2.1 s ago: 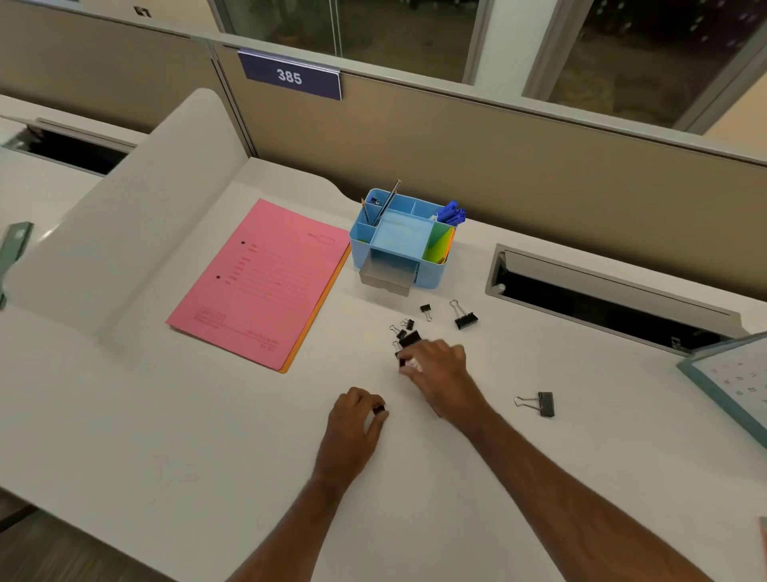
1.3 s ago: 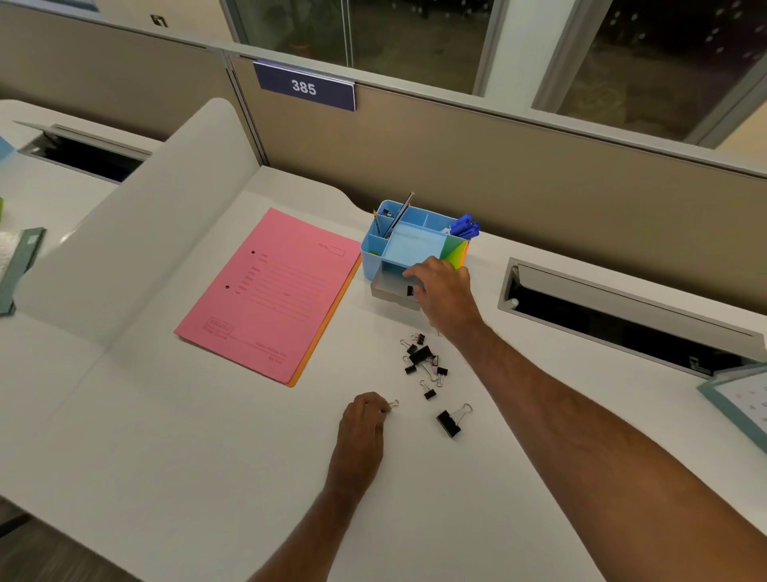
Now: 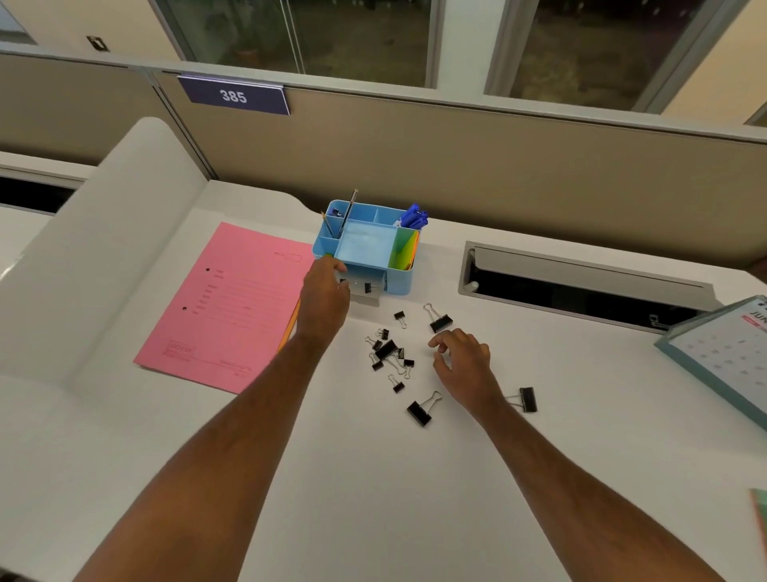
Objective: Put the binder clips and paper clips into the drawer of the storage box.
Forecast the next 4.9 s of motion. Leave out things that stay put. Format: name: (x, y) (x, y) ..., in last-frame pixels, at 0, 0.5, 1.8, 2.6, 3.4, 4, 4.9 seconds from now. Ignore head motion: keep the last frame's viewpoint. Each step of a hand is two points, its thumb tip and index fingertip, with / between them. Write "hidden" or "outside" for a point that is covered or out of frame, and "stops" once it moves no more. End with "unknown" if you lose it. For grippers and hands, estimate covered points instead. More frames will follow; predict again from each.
large black binder clip: (386, 350) (386, 350) (402, 356) (398, 349) stops
small black binder clip: (400, 353) (400, 353) (417, 350) (438, 339) (369, 284) hidden hidden
small black binder clip: (409, 362) (409, 362) (409, 362) (409, 362) (409, 362) (409, 362) (434, 366)
left hand: (343, 281)/(342, 269) (348, 367)/(346, 359) (394, 369)/(403, 340) (401, 355)/(397, 329) (377, 387)/(379, 373) (380, 387)/(383, 375) (384, 389)/(385, 375)
right hand: (440, 355)/(432, 347) (407, 365)/(415, 358) (418, 356)/(417, 346) (440, 344)/(439, 337) (369, 284)/(368, 274) (422, 342)/(420, 338) (437, 372)/(434, 364)

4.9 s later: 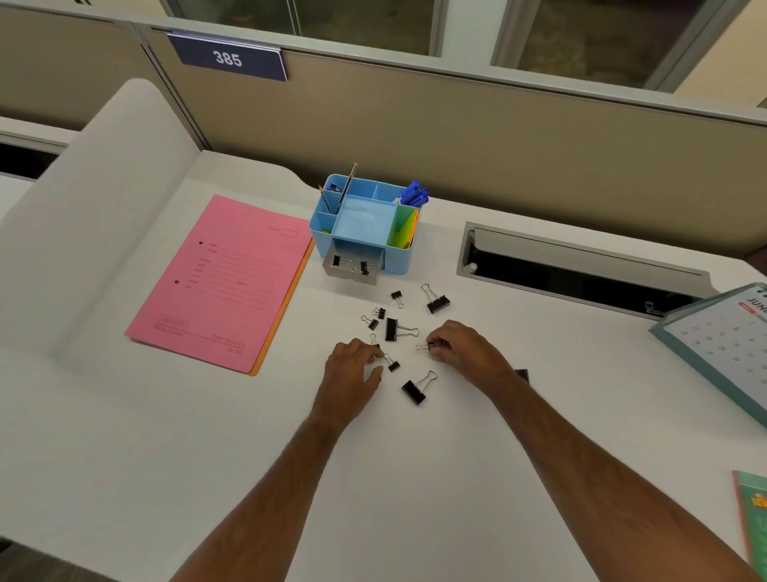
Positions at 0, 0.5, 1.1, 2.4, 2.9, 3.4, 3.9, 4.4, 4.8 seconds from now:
small black binder clip: (430, 346) (385, 264) (365, 266) hidden hidden hidden hidden hidden hidden
small black binder clip: (393, 365) (395, 366) (395, 368) (344, 259) hidden hidden hidden hidden hidden
small black binder clip: hidden hidden hidden (374, 347) (374, 347) (374, 347) (371, 346) (346, 316) (343, 257)
left hand: (379, 367)/(381, 354) (386, 364)/(399, 356) (393, 371)/(396, 358) (350, 266)/(340, 256) (355, 262)/(347, 244) (370, 336)/(356, 333) (379, 345)/(363, 346) (354, 320)/(342, 318) (348, 263)/(336, 256)
right hand: (432, 352)/(430, 344) (383, 271)/(384, 261) (371, 261)/(374, 247) (433, 350)/(436, 338) stops

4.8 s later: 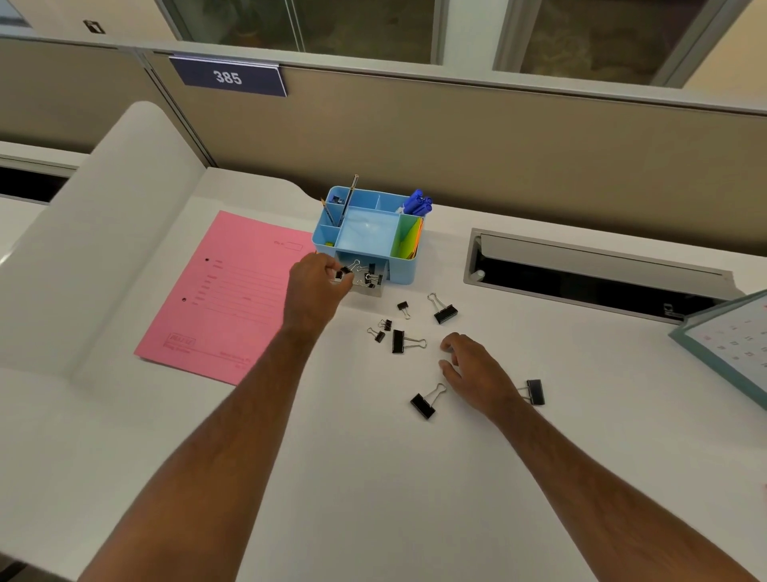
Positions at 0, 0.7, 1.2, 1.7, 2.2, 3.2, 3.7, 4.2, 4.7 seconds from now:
small black binder clip: (379, 336) (379, 336) (378, 341) (364, 345) (359, 349) (345, 348) (342, 270) hidden hidden
small black binder clip: (403, 306) (403, 306) (403, 306) (403, 306) (402, 306) (365, 271) hidden hidden hidden
left hand: (352, 276)/(339, 269) (344, 294)/(340, 288) (384, 342)/(379, 331) (358, 348)/(365, 342) (359, 354)/(362, 348) (354, 353)/(333, 339) (348, 276)/(337, 257) (349, 269)/(352, 256) (325, 319)/(329, 307)
right hand: (444, 362)/(445, 349) (444, 361)/(444, 350) (444, 365)/(446, 352) (424, 322)/(426, 319) (400, 308)/(400, 306) (365, 278)/(365, 265) (402, 301)/(407, 297) (396, 320)/(396, 318) (382, 324)/(389, 315)

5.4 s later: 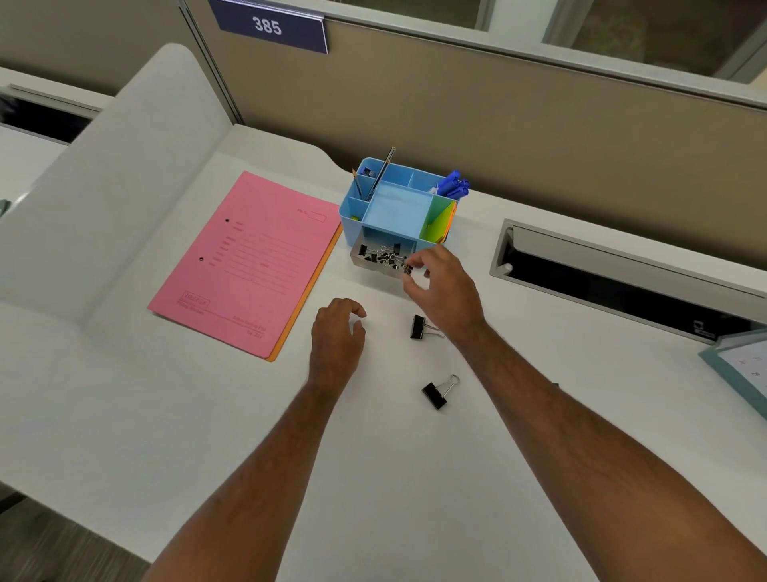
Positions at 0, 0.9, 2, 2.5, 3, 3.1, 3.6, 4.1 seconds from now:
upper translucent grey drawer: (380, 257) (380, 257) (385, 247) (385, 240) stops
left hand: (360, 320)/(362, 313) (361, 284)/(338, 240) (361, 254)/(353, 222) (361, 233)/(349, 218) (366, 232)/(350, 212) (366, 229)/(353, 212) (364, 232)/(356, 210) (366, 234)/(361, 214)
right hand: (405, 275)/(410, 265) (398, 272)/(424, 233) (402, 261)/(410, 231) (410, 248)/(410, 229) (413, 244)/(411, 228) (413, 245)/(411, 228) (407, 241)/(405, 224) (373, 265)/(382, 258)

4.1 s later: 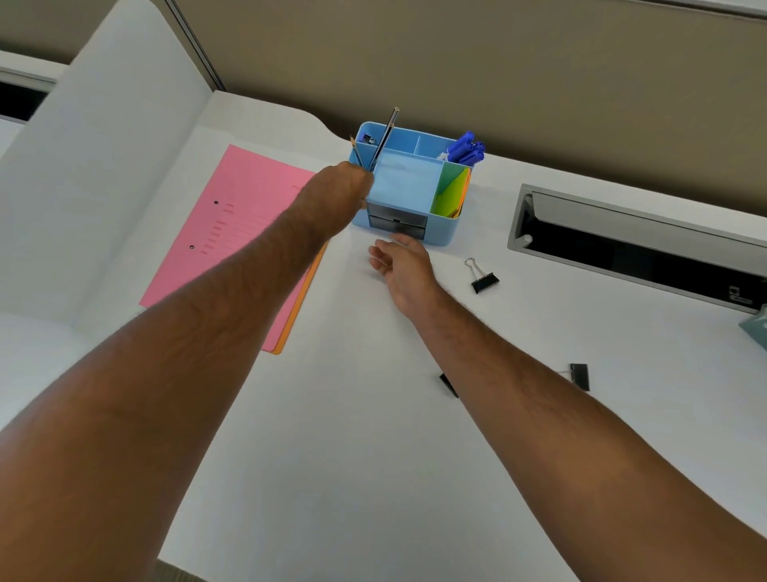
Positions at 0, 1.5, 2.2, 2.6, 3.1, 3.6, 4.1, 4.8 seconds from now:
lower translucent grey drawer: (397, 228) (388, 245) stops
large black binder clip: (579, 376) (579, 376) (579, 376) (579, 376) (579, 376) (578, 379) (574, 360) (418, 254)
left hand: (370, 210)/(363, 188) (365, 207)/(362, 194) (366, 195)/(361, 196) (357, 216)/(356, 190) (371, 307)/(366, 282) (393, 355)/(386, 321) (404, 365)/(388, 322) (406, 371)/(389, 324)
right hand: (379, 245)/(389, 237) (381, 276)/(375, 264) (381, 277)/(374, 269) (384, 286)/(373, 285) (431, 341)/(418, 332) (569, 398)/(570, 353) (575, 377)/(580, 352) (412, 263)/(424, 241)

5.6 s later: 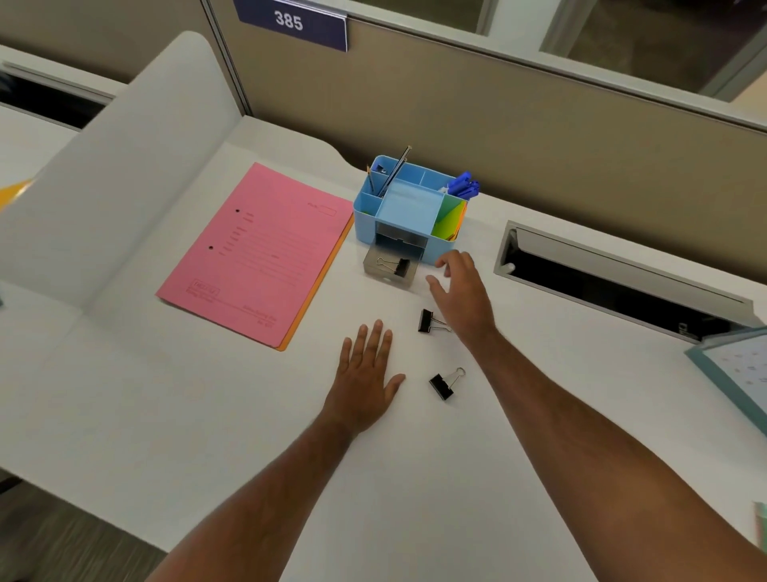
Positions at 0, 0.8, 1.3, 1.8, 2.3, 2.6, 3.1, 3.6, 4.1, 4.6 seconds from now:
large black binder clip: hidden (475, 295) (421, 268) (396, 261) stops
large black binder clip: (427, 322) (427, 322) (422, 324) (418, 326) (394, 296) (383, 256) (381, 254) stops
large black binder clip: (442, 385) (442, 385) (442, 385) (442, 385) (442, 385) (442, 385) (442, 385) (441, 385) (441, 387) (413, 274)
left hand: (400, 374)/(385, 332) (429, 337)/(425, 298) (427, 331)/(421, 306) (423, 333)/(417, 309) (394, 307)/(395, 282) (384, 268)/(383, 240) (381, 262)/(382, 237) (391, 320)/(387, 289) (398, 329)/(382, 300) (397, 332)/(382, 299)
right hand: (431, 279)/(437, 268) (464, 303)/(485, 296) (415, 278)/(431, 262) (393, 266)/(409, 241) (467, 296)/(473, 296) (468, 310)/(478, 313) (460, 312)/(474, 313) (442, 388)/(439, 349) (444, 402)/(432, 375) (404, 285)/(415, 265)

